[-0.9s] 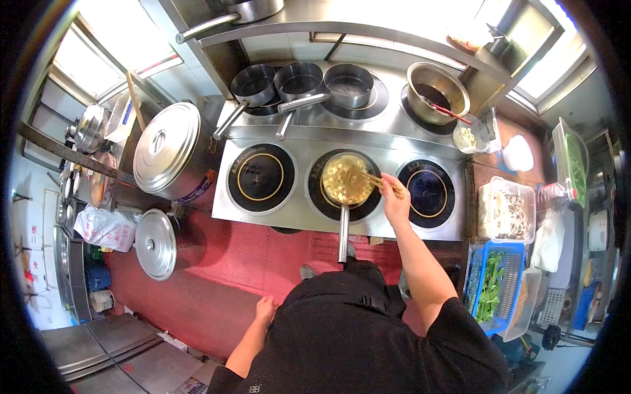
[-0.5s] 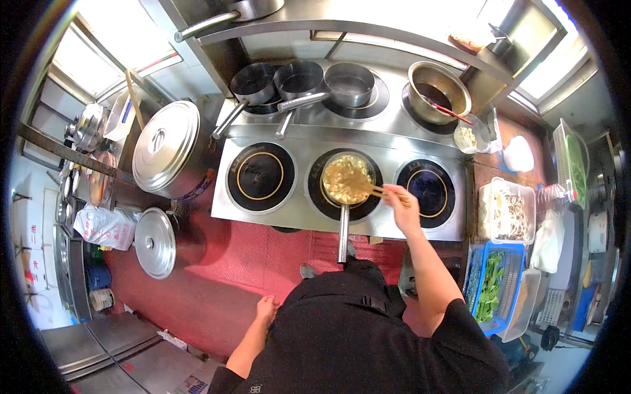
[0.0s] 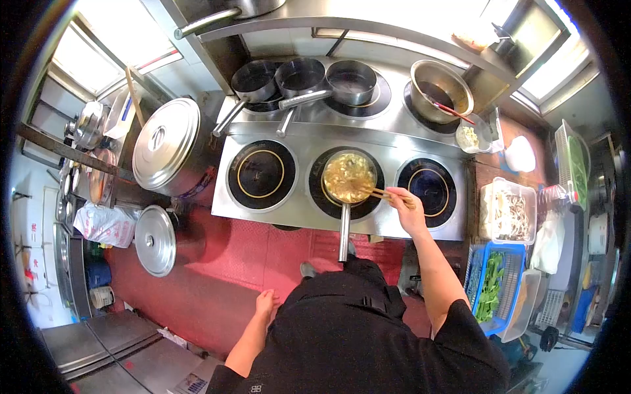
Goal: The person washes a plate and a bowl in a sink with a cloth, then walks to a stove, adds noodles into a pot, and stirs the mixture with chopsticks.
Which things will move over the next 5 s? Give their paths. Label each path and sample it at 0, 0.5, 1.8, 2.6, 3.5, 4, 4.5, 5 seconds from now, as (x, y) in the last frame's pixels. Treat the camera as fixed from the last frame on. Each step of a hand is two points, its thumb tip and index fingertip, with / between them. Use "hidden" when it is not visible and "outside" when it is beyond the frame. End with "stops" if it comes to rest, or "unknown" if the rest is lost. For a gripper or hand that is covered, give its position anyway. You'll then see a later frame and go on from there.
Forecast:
pair of wooden chopsticks: (386, 196) (385, 174) (376, 194) (386, 172) (383, 183) (366, 182) (380, 191) (363, 179)
right hand: (389, 196)/(384, 190) (396, 176)/(393, 170) (385, 192)/(380, 188) (383, 170)/(380, 163) (384, 182)/(381, 175) (367, 183)/(363, 176) (382, 190)/(377, 183) (370, 180)/(365, 174)

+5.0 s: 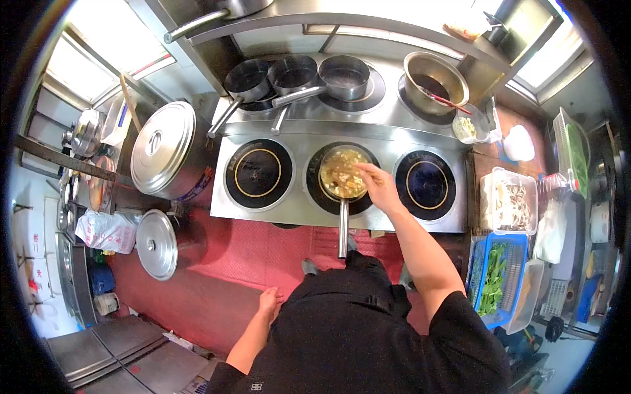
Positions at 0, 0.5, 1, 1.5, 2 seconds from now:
pair of wooden chopsticks: (359, 173) (377, 188) (380, 156) (386, 185) (389, 183)
left hand: (276, 287)/(279, 286) (277, 289)/(279, 288) (276, 286)/(279, 285) (278, 286)/(281, 286) (299, 255)/(300, 251)
right hand: (366, 174)/(361, 168) (388, 187)/(383, 180) (386, 156)/(383, 149) (395, 181)/(390, 176) (396, 184)/(391, 178)

